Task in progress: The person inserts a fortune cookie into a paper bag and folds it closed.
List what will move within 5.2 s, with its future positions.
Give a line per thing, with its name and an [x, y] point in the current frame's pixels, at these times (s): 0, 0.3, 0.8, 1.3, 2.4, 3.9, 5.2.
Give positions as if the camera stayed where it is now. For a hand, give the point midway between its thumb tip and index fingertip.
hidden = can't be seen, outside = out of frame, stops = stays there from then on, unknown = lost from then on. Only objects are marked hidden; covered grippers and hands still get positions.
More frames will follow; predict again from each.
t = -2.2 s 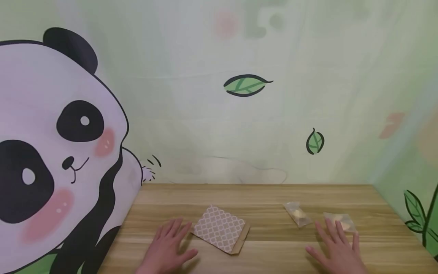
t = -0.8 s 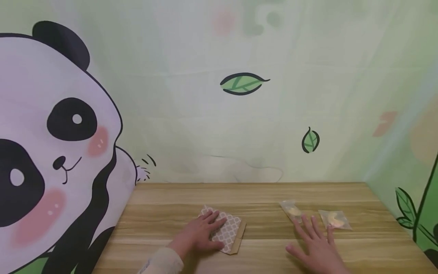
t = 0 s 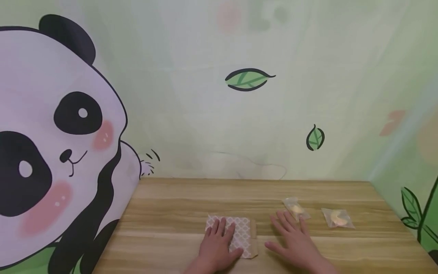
right hand: [262, 222] [255, 225] [251, 229] [252, 231] [253, 231] [254, 230] [287, 196]

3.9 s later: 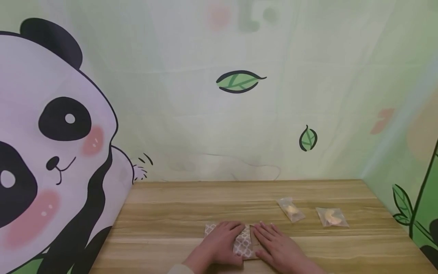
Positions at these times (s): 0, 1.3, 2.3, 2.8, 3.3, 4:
fortune cookie in clear wrapper: [291, 210] [291, 210] [289, 210] [284, 211] [267, 218] [261, 231]
right hand: [249, 231] [282, 197] [281, 201] [277, 202] [262, 208] [257, 221]

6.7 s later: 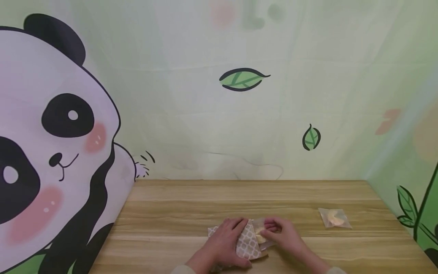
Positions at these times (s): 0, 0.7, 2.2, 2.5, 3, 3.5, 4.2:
fortune cookie in clear wrapper: [335, 218] [335, 218] [335, 218] [335, 218] [335, 218] [335, 218] [325, 221]
right hand: [256, 220] [257, 222] [259, 220] [273, 217] [307, 203] [320, 203] [314, 216]

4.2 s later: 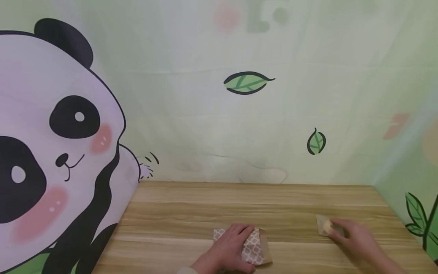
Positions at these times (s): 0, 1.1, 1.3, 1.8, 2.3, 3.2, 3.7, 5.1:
fortune cookie in clear wrapper: [330, 227] [305, 241] [303, 243] [301, 243] [302, 244] [285, 244] [275, 244] [265, 243]
right hand: [318, 221] [300, 235] [299, 238] [302, 226] [296, 226] [281, 232] [271, 230] [263, 230]

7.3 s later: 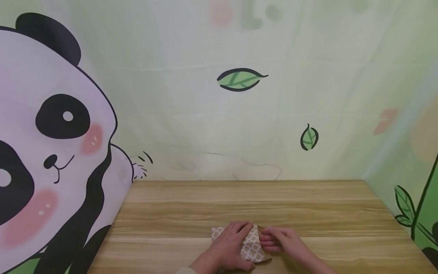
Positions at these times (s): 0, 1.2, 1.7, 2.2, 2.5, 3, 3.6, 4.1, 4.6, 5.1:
patterned brown paper bag: [242, 244] [249, 236] [255, 237] [259, 244] [259, 245] [259, 242] [255, 242] [252, 241] [252, 241] [256, 241]
left hand: [248, 234] [250, 223] [253, 219] [248, 212] [248, 214] [247, 213] [243, 210] [239, 208] [242, 213] [244, 214]
right hand: [258, 222] [265, 219] [261, 215] [261, 213] [260, 211] [271, 219] [266, 219] [266, 222] [264, 220] [261, 216]

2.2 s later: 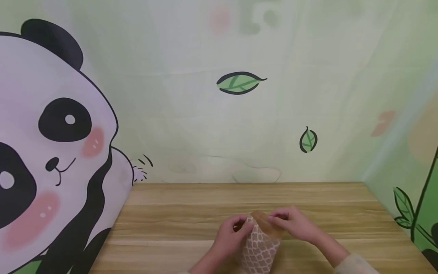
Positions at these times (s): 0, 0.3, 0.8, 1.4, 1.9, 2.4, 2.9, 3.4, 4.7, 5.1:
patterned brown paper bag: [259, 246] [260, 247] [259, 245] [255, 245] [252, 243] [253, 243] [256, 243] [253, 243] stops
left hand: [248, 214] [248, 216] [247, 215] [243, 212] [239, 210] [242, 215] [244, 216] [241, 212] [244, 214] [240, 210]
right hand: [261, 214] [260, 213] [271, 221] [266, 221] [266, 224] [264, 222] [261, 218] stops

